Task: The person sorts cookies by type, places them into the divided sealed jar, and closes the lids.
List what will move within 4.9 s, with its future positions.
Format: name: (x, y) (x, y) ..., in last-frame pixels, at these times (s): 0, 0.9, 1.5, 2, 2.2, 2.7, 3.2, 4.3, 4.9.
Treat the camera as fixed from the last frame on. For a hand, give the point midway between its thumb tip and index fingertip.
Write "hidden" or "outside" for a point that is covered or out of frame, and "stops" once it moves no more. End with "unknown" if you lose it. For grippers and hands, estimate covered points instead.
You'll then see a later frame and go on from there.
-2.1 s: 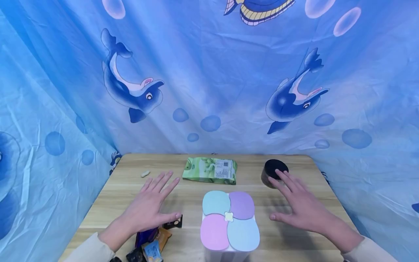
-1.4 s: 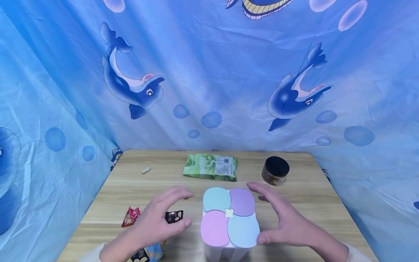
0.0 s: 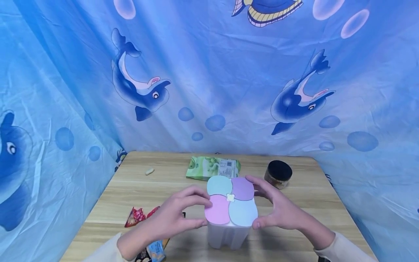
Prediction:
left hand: (206, 217) (208, 216) (209, 217) (209, 204) (209, 200) (216, 192) (215, 191) (209, 187) (157, 203)
right hand: (247, 200) (247, 200) (247, 200) (244, 202) (244, 202) (244, 202) (239, 208) (231, 209) (232, 209)

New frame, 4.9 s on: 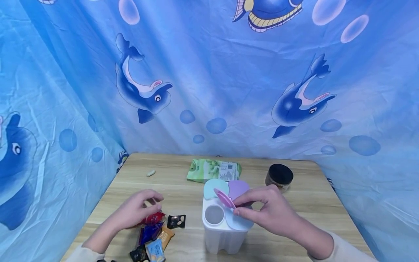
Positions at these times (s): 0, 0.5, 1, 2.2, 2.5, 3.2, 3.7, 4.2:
red patterned cookie packet: hidden (136, 218) (136, 217) (177, 199) (197, 202) (217, 214) (219, 217) (220, 219)
left hand: (158, 204) (129, 216) (129, 217) (169, 197) (190, 200) (211, 215) (215, 224) (216, 226)

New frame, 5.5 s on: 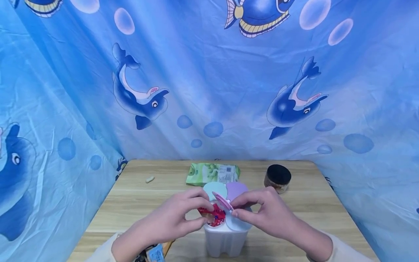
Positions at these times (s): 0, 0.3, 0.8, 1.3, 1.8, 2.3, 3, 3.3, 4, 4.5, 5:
shiny red cookie packet: (154, 219) (154, 219) (154, 219) (154, 219) (154, 219) (154, 219) (158, 221) (158, 221) (158, 222) (157, 219) (164, 204)
left hand: (208, 222) (209, 222) (210, 225) (205, 224) (176, 201) (152, 212) (150, 222) (152, 224) (153, 225) (153, 221) (159, 204)

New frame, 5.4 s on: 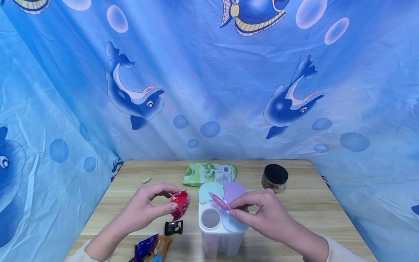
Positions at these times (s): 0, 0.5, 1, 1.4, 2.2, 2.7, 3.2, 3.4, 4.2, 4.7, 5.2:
shiny red cookie packet: (180, 204) (200, 210) (209, 213) (210, 215) (210, 221) (211, 221) (213, 225) (211, 224) (212, 217) stops
left hand: (174, 200) (194, 207) (205, 216) (207, 219) (208, 227) (210, 219) (212, 225) (214, 228) (211, 220) stops

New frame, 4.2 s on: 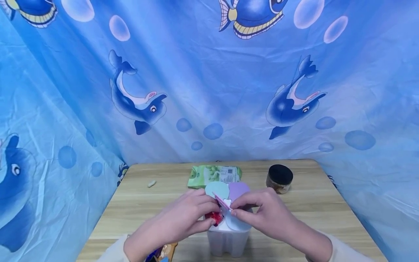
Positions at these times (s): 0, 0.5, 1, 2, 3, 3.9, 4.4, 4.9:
dark blue cookie packet: (153, 255) (153, 255) (153, 255) (153, 255) (154, 248) (155, 247) (154, 247) (148, 246)
left hand: (214, 221) (213, 221) (215, 222) (180, 204) (151, 243) (151, 251) (149, 250) (146, 244)

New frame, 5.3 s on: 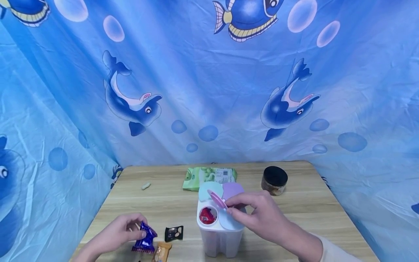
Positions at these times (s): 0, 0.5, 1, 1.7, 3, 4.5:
dark blue cookie packet: (145, 238) (163, 217) (190, 205) (204, 210) (210, 215) hidden
left hand: (140, 233) (157, 208) (176, 203) (197, 210) (211, 219) (209, 196)

